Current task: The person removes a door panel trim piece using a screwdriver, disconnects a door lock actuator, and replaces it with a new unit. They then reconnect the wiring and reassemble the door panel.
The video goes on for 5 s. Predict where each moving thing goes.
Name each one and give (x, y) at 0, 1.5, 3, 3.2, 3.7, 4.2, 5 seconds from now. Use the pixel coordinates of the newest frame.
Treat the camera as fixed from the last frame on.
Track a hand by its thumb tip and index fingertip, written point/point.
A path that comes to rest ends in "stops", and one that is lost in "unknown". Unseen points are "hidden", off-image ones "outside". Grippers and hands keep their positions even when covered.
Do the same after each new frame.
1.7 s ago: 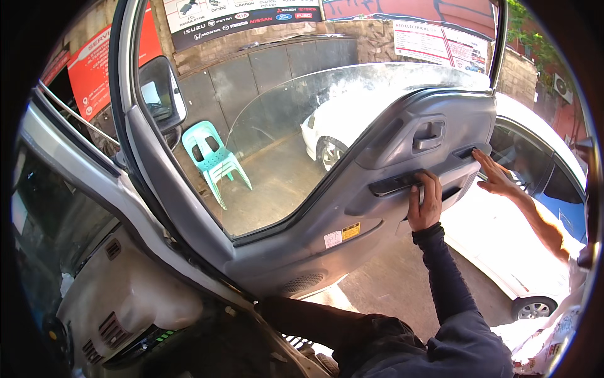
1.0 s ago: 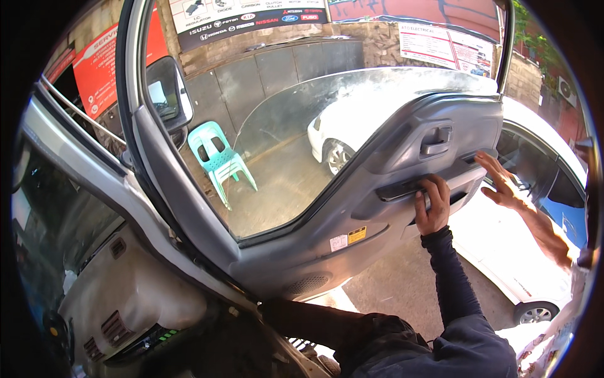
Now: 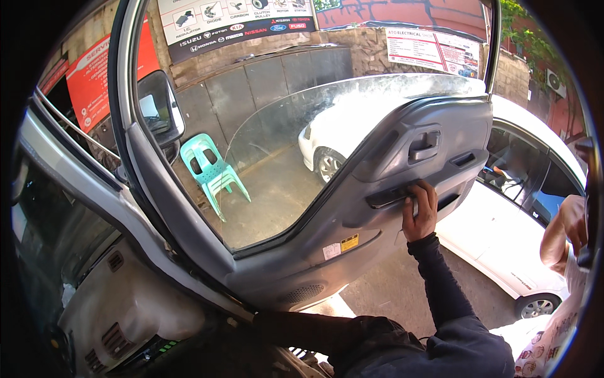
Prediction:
right hand: (409, 199)/(412, 188) (408, 208)/(414, 187) (410, 221)/(414, 190) (410, 222)/(414, 189) (407, 221)/(411, 189) (407, 220)/(410, 189) outside

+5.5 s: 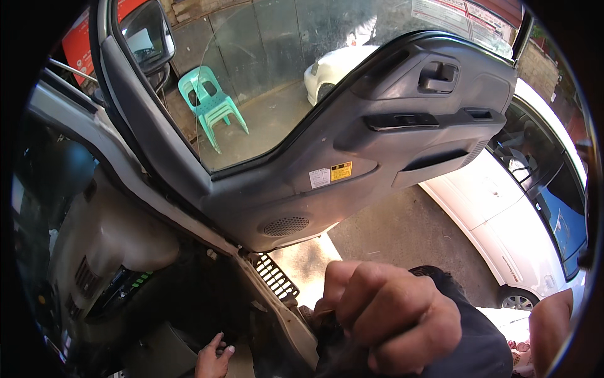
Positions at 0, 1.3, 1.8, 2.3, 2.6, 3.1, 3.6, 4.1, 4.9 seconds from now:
teal-handled flat screwdriver: hidden outside outside outside (220, 358) (365, 256) (459, 171) (452, 164) (456, 145)
left hand: (232, 348)/(221, 333) (232, 336)/(225, 335) outside outside outside (355, 219)/(350, 197) (416, 138)/(416, 115) (410, 137)/(413, 116) (407, 136)/(410, 119)
right hand: outside (290, 327)/(290, 321) (299, 325)/(293, 320) (288, 329)/(281, 324) (265, 331)/(228, 308) (383, 255)/(378, 241) (479, 187)/(483, 168) (474, 175)/(475, 162) (482, 152)/(478, 137)

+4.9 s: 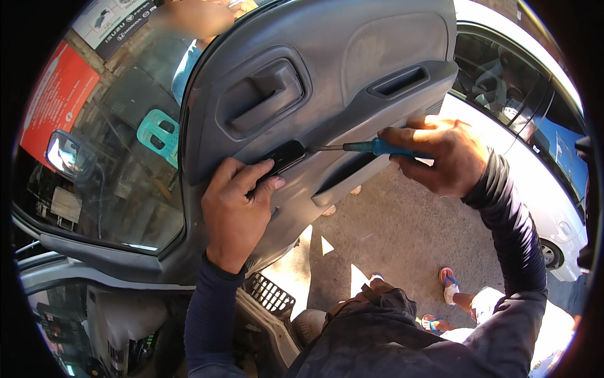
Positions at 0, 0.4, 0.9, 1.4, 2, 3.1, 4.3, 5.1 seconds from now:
black window switch panel: (277, 162) (277, 162) (277, 162) (277, 162) (277, 162) (277, 162) (261, 154) (258, 153)
teal-handled flat screwdriver: (370, 147) (367, 147) (358, 152) (372, 135) (291, 206) (287, 218) (286, 218) (301, 215)
left hand: (276, 182)/(269, 162) (274, 181)/(264, 165) (257, 188)/(246, 172) (228, 192)/(223, 179) (211, 196)/(209, 173) (215, 186)/(226, 175) (221, 187)/(225, 172) (215, 182)/(218, 164)
right hand: (400, 159)/(386, 138) (392, 157)/(377, 131) (386, 157)/(375, 145) (401, 161)/(391, 141) (311, 238)/(301, 217) (295, 268)/(281, 242) (279, 272)/(270, 239) (280, 270)/(280, 236)

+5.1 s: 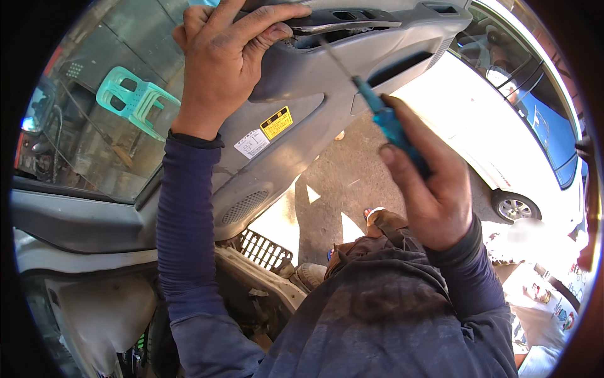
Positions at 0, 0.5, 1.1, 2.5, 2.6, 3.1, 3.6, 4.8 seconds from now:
black window switch panel: (338, 22) (337, 33) (296, 49) (307, 130) (319, 130) (311, 145) (270, 169) (277, 120)
teal-handled flat screwdriver: (376, 106) (434, 104) (460, 56) (414, 43) (428, 46) (406, 33) (398, 56) (336, 211)
left hand: (288, 31)/(295, 12) (305, 29)/(302, 4) (283, 40)/(245, 36) (255, 145)/(250, 128) (274, 132)/(277, 121) (310, 130)/(269, 115) (333, 98)/(285, 80) (302, 253)/(264, 213)
right hand: (391, 156)/(390, 107) (441, 134)/(442, 99) (447, 81)/(440, 57) (419, 104)/(402, 59) (423, 109)/(407, 66) (415, 106)/(390, 68) (401, 92)/(393, 70) (362, 223)/(336, 209)

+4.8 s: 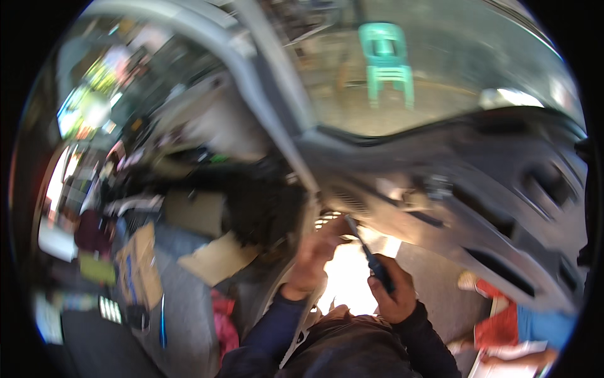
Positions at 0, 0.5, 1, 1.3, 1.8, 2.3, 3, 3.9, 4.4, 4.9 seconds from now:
black window switch panel: (429, 191) (429, 191) (421, 213) (375, 171) (394, 123) (355, 117) (363, 130) (348, 128) (360, 140) (367, 140)
white wiring connector: hidden hidden hidden (443, 176) (449, 171) (456, 166) (471, 174) (463, 171) (462, 175) (463, 178)
left hand: (337, 236)/(351, 211) (273, 259)/(270, 246) (317, 206)/(309, 185) (432, 191)/(423, 149) (467, 179)/(455, 131) (452, 145)/(426, 121) (478, 172)/(455, 121) (468, 145)/(447, 138) (463, 149)/(446, 139) (471, 165)/(448, 138)
right hand: (370, 280)/(374, 258) (355, 281)/(354, 270) (454, 222)/(461, 200) (439, 202)/(450, 174) (448, 190)/(461, 176) (460, 192)/(463, 171) (482, 224)/(492, 204) (459, 184)/(464, 166) (456, 184)/(465, 169) (449, 184)/(465, 175)

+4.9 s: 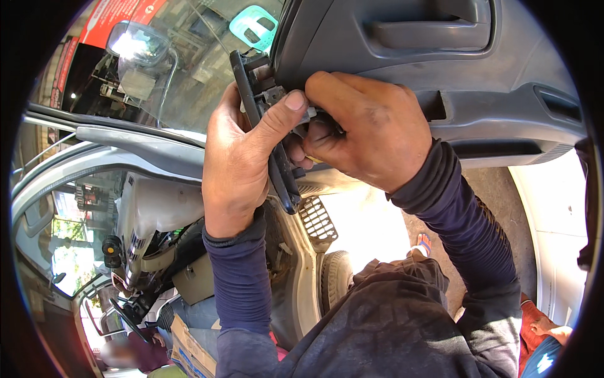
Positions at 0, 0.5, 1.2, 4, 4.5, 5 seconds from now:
black window switch panel: (266, 130) (265, 128) (237, 200) hidden hidden hidden
white wiring connector: (308, 115) (310, 118) (342, 109) hidden hidden hidden
left hand: (300, 95)/(281, 85) (302, 106)/(276, 86) (210, 182)/(249, 146) (269, 267)/(271, 270) (256, 261)/(260, 263) (253, 270)/(253, 272)
right hand: (315, 128)/(322, 104) (321, 130)/(327, 112) (368, 113)/(347, 96) unknown

